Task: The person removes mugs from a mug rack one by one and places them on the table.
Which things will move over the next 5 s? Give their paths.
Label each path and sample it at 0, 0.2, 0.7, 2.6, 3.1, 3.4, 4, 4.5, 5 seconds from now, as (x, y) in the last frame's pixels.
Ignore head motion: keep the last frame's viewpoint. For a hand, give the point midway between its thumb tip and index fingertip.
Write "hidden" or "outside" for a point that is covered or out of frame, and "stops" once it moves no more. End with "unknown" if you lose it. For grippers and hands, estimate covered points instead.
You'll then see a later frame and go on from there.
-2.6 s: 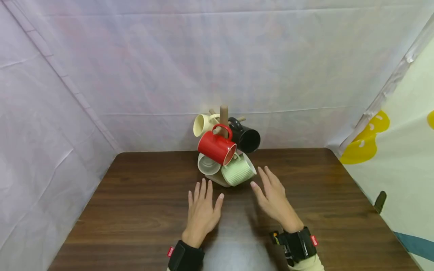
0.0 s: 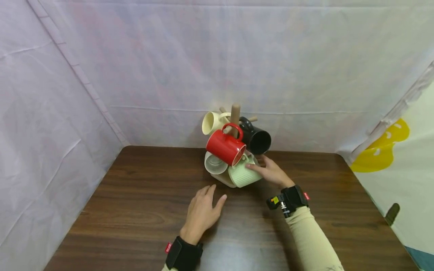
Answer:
pale green ribbed mug: (245, 172) (245, 173) (245, 173) (250, 177) (252, 177) (253, 178) (253, 179) (252, 184) (252, 189)
left hand: (219, 190) (219, 190) (219, 190) (214, 188) (214, 188) (213, 188) (212, 188) stops
right hand: (248, 157) (248, 158) (247, 160) (253, 164) (255, 165) (256, 165) (256, 167) (256, 171) (255, 174)

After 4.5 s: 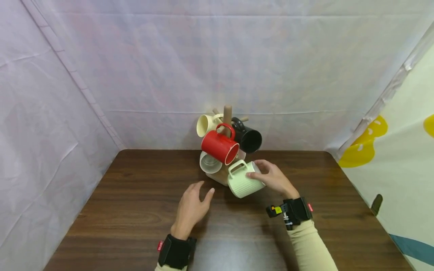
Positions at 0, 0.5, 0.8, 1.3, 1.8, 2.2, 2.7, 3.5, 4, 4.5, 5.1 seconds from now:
pale green ribbed mug: (245, 181) (245, 185) (245, 187) (244, 190) (244, 193) (243, 195) (243, 197) stops
left hand: (208, 185) (206, 183) (206, 182) (206, 180) (207, 180) (210, 180) (215, 180) (225, 185) (227, 189) (228, 194) (222, 193)
right hand: (249, 168) (248, 171) (246, 174) (244, 176) (245, 179) (243, 183) (241, 185) (238, 187) stops

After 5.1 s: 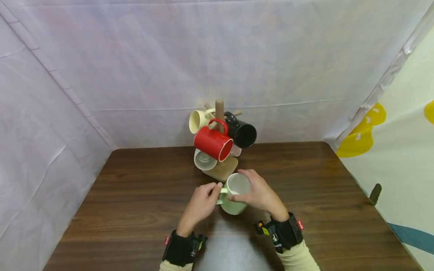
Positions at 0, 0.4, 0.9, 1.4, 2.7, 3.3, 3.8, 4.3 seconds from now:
pale green ribbed mug: (235, 194) (232, 194) (226, 194) (216, 191) (175, 188) (159, 188) (147, 190) (138, 192)
left hand: (217, 191) (213, 190) (204, 190) (193, 188) (151, 190) (135, 194) (123, 197) (114, 202)

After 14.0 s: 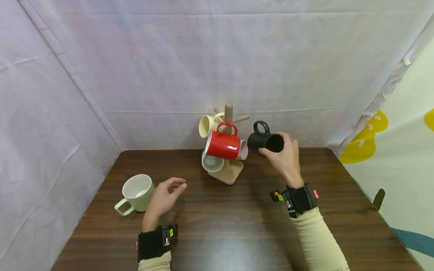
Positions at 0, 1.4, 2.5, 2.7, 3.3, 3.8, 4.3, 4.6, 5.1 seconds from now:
black mug: (265, 143) (260, 159) (257, 166) (256, 167) (255, 172) (252, 178) (246, 185) (244, 188) (242, 193)
left hand: (185, 183) (191, 182) (189, 179) (189, 179) (196, 179) (208, 179) (218, 175) (224, 171) (229, 180)
right hand: (266, 142) (262, 157) (259, 164) (258, 165) (257, 169) (252, 175) (246, 181) (242, 185) (240, 190)

